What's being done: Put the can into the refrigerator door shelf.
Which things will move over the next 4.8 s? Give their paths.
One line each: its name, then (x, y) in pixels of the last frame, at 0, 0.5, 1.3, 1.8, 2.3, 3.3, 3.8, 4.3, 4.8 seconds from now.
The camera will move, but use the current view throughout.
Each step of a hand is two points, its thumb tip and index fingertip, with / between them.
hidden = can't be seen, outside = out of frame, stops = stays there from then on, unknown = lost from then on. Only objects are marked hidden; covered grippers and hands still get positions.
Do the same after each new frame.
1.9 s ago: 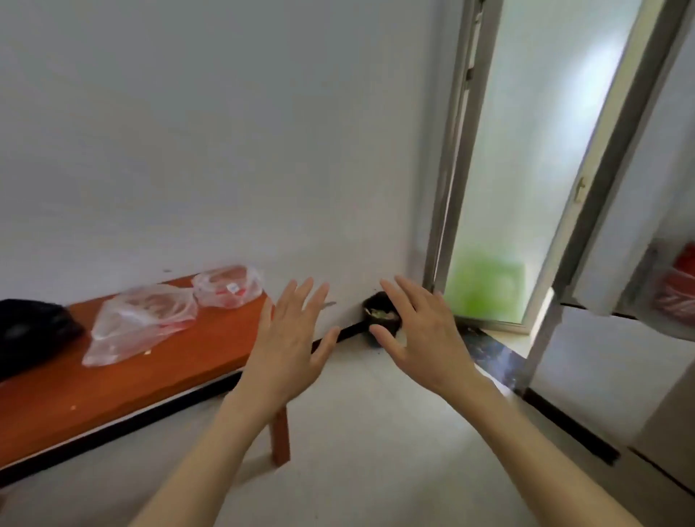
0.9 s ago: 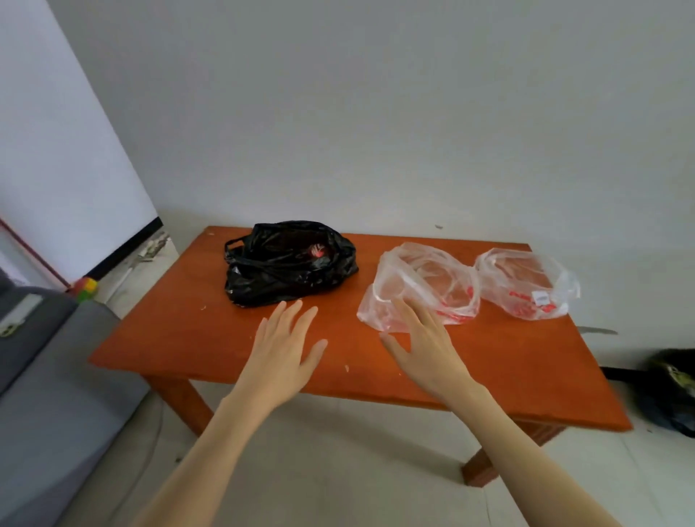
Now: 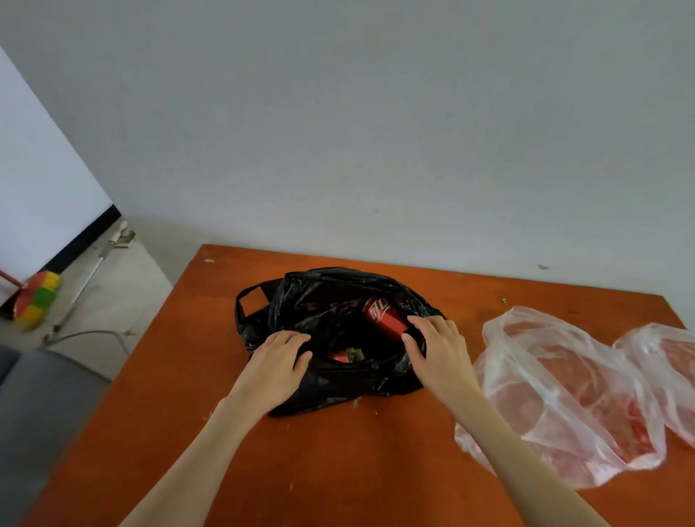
red cola can: (341, 356) (344, 359) (327, 344) (335, 319) outside hidden hidden hidden hidden
red cola can: (387, 318) (383, 312) (377, 313) (420, 306) outside hidden hidden hidden hidden
left hand: (310, 348)/(310, 327) (354, 359)/(351, 344) (340, 356)/(326, 324) (346, 313)/(332, 272) outside unknown
right hand: (405, 335)/(410, 319) (384, 313)/(396, 294) (369, 328)/(387, 299) (401, 309)/(441, 275) outside unknown

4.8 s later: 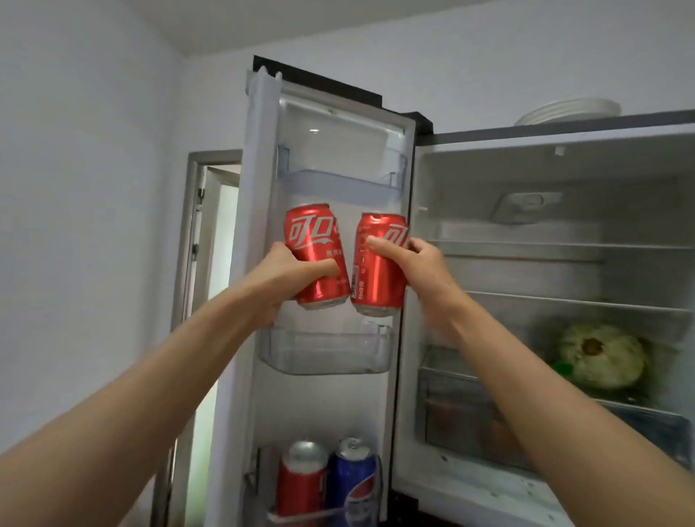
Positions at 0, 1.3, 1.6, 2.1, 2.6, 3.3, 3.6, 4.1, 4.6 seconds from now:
red cola can: (317, 255) (307, 312) (309, 312) (314, 300) stops
red cola can: (379, 264) (354, 311) stops
left hand: (347, 275)/(321, 260) (325, 306)/(297, 288) (322, 301)/(300, 279) (148, 322)/(150, 262) unknown
right hand: (367, 243)/(375, 242) (356, 298)/(370, 278) (360, 306)/(372, 288) (203, 329)/(225, 267) unknown

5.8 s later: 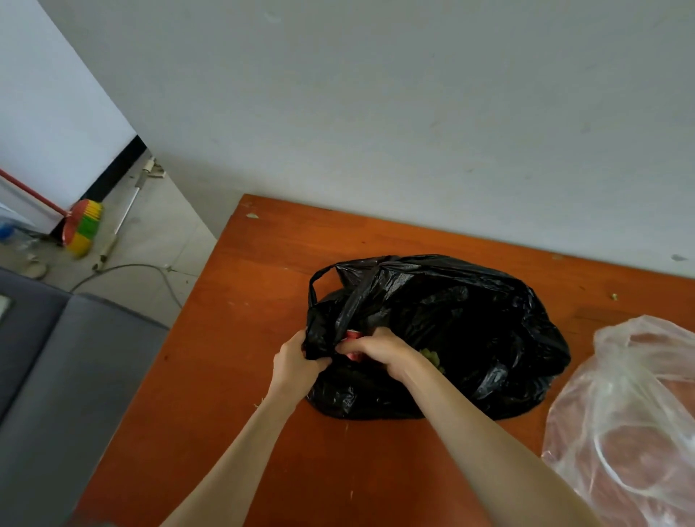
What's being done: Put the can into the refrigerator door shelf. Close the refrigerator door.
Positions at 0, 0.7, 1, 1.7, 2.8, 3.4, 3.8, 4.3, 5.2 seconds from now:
red cola can: (353, 344) (515, 440) hidden hidden hidden hidden hidden hidden hidden
left hand: (329, 357)/(321, 330) (381, 366)/(365, 301) outside unknown
right hand: (335, 350)/(346, 344) (476, 387)/(542, 345) outside unknown

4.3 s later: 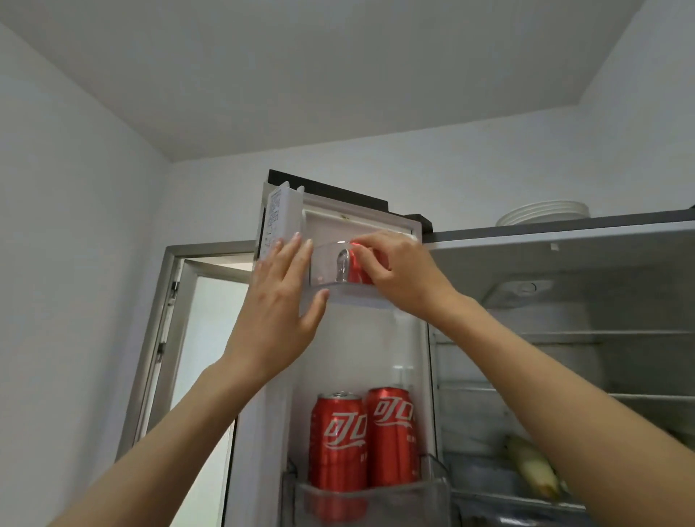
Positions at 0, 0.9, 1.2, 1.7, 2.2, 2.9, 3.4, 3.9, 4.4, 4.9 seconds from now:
red cola can: (364, 264) (482, 260) hidden hidden hidden hidden hidden hidden hidden hidden
left refrigerator door: (342, 353) (385, 427) (540, 437) (605, 455) (541, 436) (554, 446) outside stops
left hand: (327, 287)/(309, 234) (424, 344)/(419, 275) (482, 411)/(451, 328) (601, 433)/(606, 373) (576, 473)/(561, 398) (578, 465)/(561, 395) outside outside outside outside
right hand: (354, 246)/(353, 254) (427, 398)/(464, 330) (585, 420)/(589, 362) (634, 508)/(635, 411) (640, 467)/(650, 416) (633, 458)/(635, 410) outside outside unknown

